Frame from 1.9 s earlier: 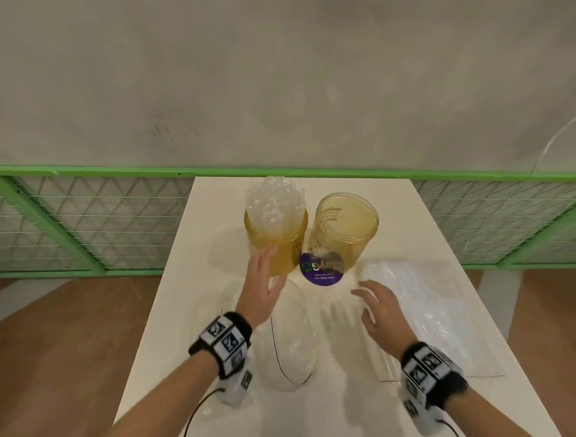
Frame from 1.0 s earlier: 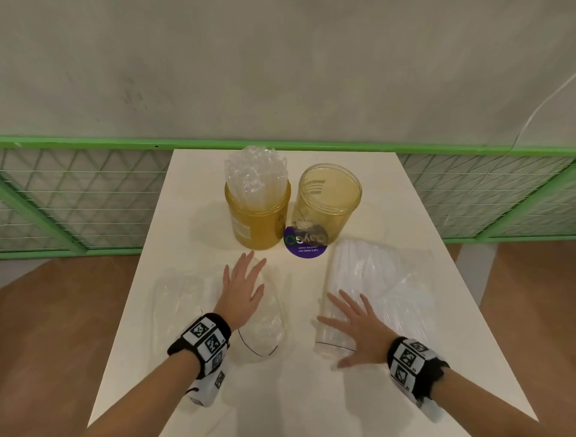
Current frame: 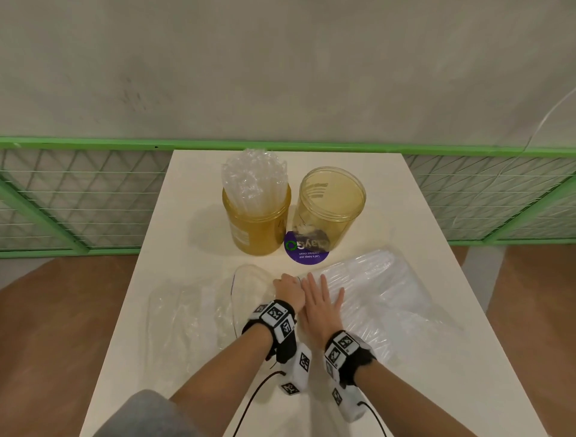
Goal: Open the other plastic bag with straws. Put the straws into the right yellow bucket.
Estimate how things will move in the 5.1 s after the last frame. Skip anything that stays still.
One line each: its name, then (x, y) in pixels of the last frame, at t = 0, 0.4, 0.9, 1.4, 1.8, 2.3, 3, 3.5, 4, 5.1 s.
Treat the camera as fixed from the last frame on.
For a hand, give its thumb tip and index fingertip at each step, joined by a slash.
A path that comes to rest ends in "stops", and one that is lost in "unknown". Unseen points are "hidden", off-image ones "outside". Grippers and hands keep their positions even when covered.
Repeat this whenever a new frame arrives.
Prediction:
clear zip bag of straws: (378, 302) (381, 296) (377, 292) (373, 292) (371, 298) (356, 293) (352, 294) (350, 292) (350, 289) (354, 301)
bundle of wrapped straws: hidden hidden hidden hidden hidden hidden hidden hidden (316, 281) (328, 250)
left hand: (292, 281)/(287, 282) (303, 280)/(306, 271) (301, 278)/(305, 269) (309, 290)/(298, 292) (305, 288)/(304, 284) (300, 299)/(292, 268) (294, 305)/(289, 269) (284, 296)/(289, 261) (286, 294)/(282, 263) (329, 295)/(303, 251)
right hand: (300, 312)/(303, 300) (298, 313)/(302, 284) (303, 295)/(305, 282) (305, 294)/(310, 272) (301, 307)/(305, 275) (352, 302)/(339, 272) (346, 294)/(337, 293) (319, 282)/(313, 266) (312, 282)/(306, 271) (324, 226)/(321, 222)

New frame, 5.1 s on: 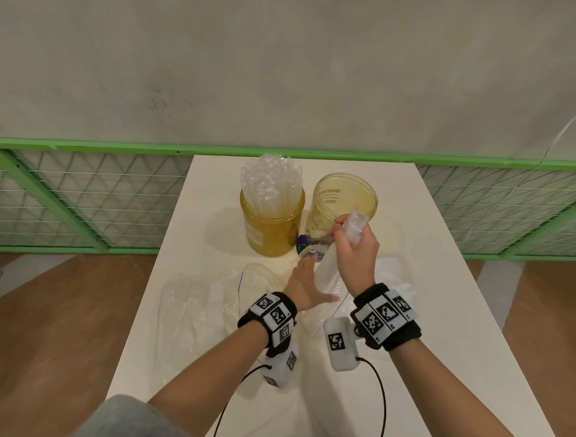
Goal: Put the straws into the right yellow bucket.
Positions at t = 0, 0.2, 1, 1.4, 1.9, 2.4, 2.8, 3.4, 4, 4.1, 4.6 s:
clear zip bag of straws: (364, 290) (356, 299) stops
bundle of wrapped straws: (340, 250) (340, 251) (334, 247) (382, 203) (354, 214) (328, 222) (318, 228) (342, 210) (369, 178) (399, 145) (361, 168)
left hand: (339, 296)/(314, 253) (339, 281)/(332, 273) (334, 264)/(330, 249) (304, 260)/(313, 251) (312, 244)/(329, 248) (325, 203)/(327, 196) (343, 220)/(341, 206) (325, 265)/(329, 247) (313, 224)/(333, 237) (319, 208)/(326, 207) (374, 172)/(350, 139)
right hand: (337, 228)/(334, 223) (329, 229)/(334, 226) (310, 241)/(318, 241) (362, 183)/(365, 191) (330, 198)/(333, 201) (314, 220)/(315, 216) (308, 231)/(306, 216) (316, 217)/(320, 216) (344, 183)/(346, 186) (370, 153)/(373, 154) (345, 184)/(347, 175)

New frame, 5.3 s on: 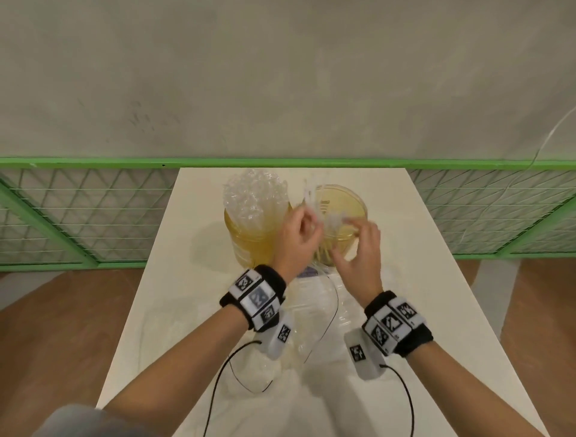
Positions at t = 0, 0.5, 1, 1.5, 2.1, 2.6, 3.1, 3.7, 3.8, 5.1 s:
bundle of wrapped straws: (328, 225) (318, 215) stops
bundle of wrapped straws: hidden hidden (313, 297) (309, 287) (324, 254) (313, 267) (352, 226) (330, 236) (314, 233) (398, 133)
left hand: (324, 223)/(321, 220) (295, 320)/(295, 286) (285, 305)/(293, 291) (264, 266)/(265, 249) (329, 286)/(316, 262) (311, 288)/(307, 280) (285, 255)/(305, 269) (314, 227)/(306, 204) (343, 236)/(306, 180) (308, 222)/(299, 197)
right hand: (330, 247)/(344, 220) (315, 302)/(308, 283) (312, 298)/(307, 284) (305, 314)/(304, 295) (308, 243)/(311, 244) (291, 274)/(298, 274) (320, 224)/(327, 227) (305, 249)/(307, 251) (294, 257)/(300, 243) (358, 152)/(358, 152)

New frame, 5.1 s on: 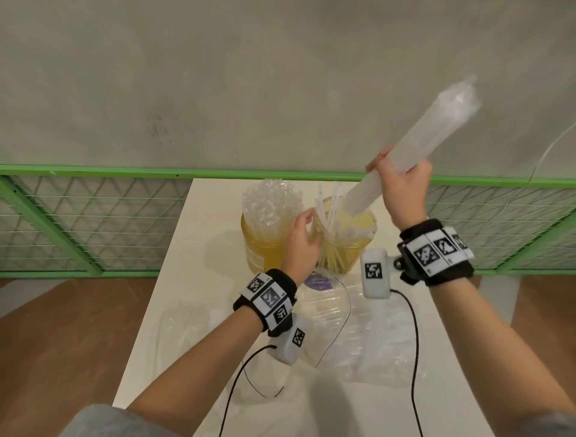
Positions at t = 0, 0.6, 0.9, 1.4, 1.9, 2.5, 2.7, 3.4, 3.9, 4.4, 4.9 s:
clear zip bag of straws: (360, 332) (360, 332) (360, 332) (360, 332) (365, 320) (361, 317) (363, 318) (363, 319) (361, 318) (365, 324) (365, 324)
bundle of wrapped straws: (409, 149) (359, 203) (355, 227) stops
bundle of wrapped straws: hidden hidden hidden hidden hidden hidden hidden (333, 315) (332, 279) (342, 288) (333, 289)
left hand: (323, 229)/(314, 206) (350, 237)/(314, 204) (351, 238)/(316, 204) (330, 253)/(325, 226) (308, 333)/(306, 317) (298, 326)/(301, 312) (300, 331)/(304, 290) (299, 331)/(300, 289) (303, 333)/(303, 299) (325, 304)/(323, 285) (332, 300)/(326, 258)
right hand: (373, 164)/(373, 164) (337, 202)/(367, 179) (356, 178)/(389, 152) (351, 203)/(364, 180) (327, 328)/(317, 292) (331, 326)/(326, 299) (336, 312)/(328, 300) (332, 313)/(330, 299) (317, 279)/(314, 273) (330, 268)/(334, 263) (315, 295)/(318, 274)

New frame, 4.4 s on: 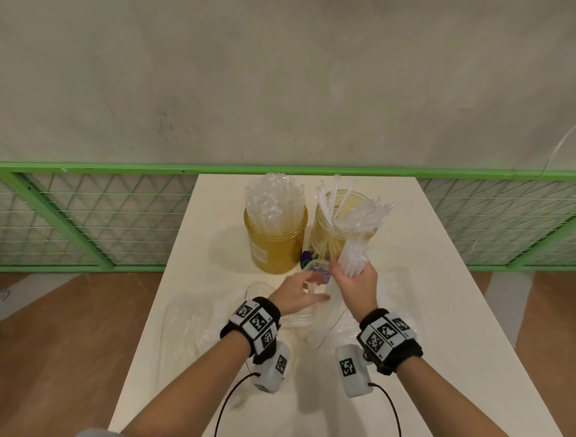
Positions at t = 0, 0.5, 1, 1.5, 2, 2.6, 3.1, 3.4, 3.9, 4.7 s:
bundle of wrapped straws: (357, 220) (357, 220) (357, 220) (357, 220) (357, 220) (357, 220) (357, 220) (357, 220) (350, 201) hidden
bundle of wrapped straws: (344, 281) (335, 282) (344, 264) (349, 259) (356, 229) (363, 235) (417, 202) (393, 201) (383, 174) (358, 195)
left hand: (327, 296)/(325, 278) (334, 292)/(328, 252) (367, 254)/(367, 220) (352, 278)/(338, 226) (344, 277)/(340, 252) (320, 262)/(334, 265) (365, 240)/(315, 202) (371, 232)/(317, 185) (370, 221)/(341, 181) (356, 209)/(339, 178)
right hand: (332, 261)/(335, 256) (316, 287)/(320, 267) (324, 271)/(326, 270) (334, 256)/(333, 256) (328, 235)/(336, 233) (324, 245)/(328, 244) (397, 210)/(400, 212) (378, 209)/(382, 207) (365, 187)/(359, 184) (343, 197)/(358, 187)

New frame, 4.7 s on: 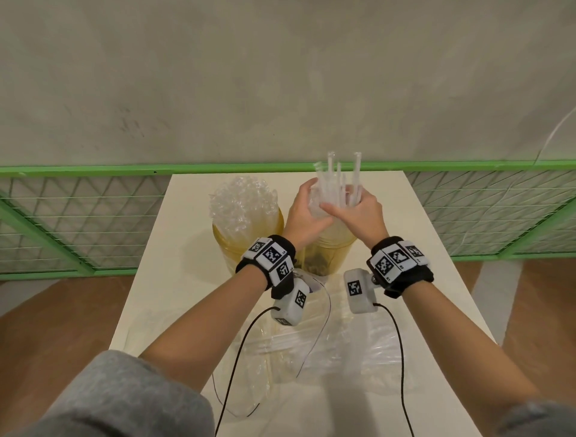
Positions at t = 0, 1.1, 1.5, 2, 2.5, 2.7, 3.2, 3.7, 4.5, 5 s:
clear zip bag of straws: (347, 341) (347, 341) (347, 341) (347, 341) (347, 341) (347, 341) (344, 322) (344, 325) (343, 323) (340, 322)
bundle of wrapped straws: (337, 198) (325, 203) (327, 198) (329, 199) (326, 214) stops
small bundle of wrapped straws: hidden hidden hidden hidden hidden hidden hidden (312, 332) (307, 327) (291, 274)
left hand: (334, 215)/(316, 180) (338, 213)/(308, 189) (336, 191)/(318, 177) (344, 202)/(321, 184) (335, 199)/(313, 169) (321, 197)/(313, 163) (292, 337)/(294, 303) (290, 338)/(293, 306) (294, 360)/(297, 351) (299, 360)/(302, 342)
right hand: (320, 203)/(338, 190) (318, 210)/(329, 183) (315, 186)/(318, 178) (315, 193)/(336, 171) (334, 176)/(322, 166) (337, 212)/(331, 195) (305, 351)/(293, 322) (304, 339)/(300, 316) (301, 330)/(303, 316) (289, 294)/(285, 282)

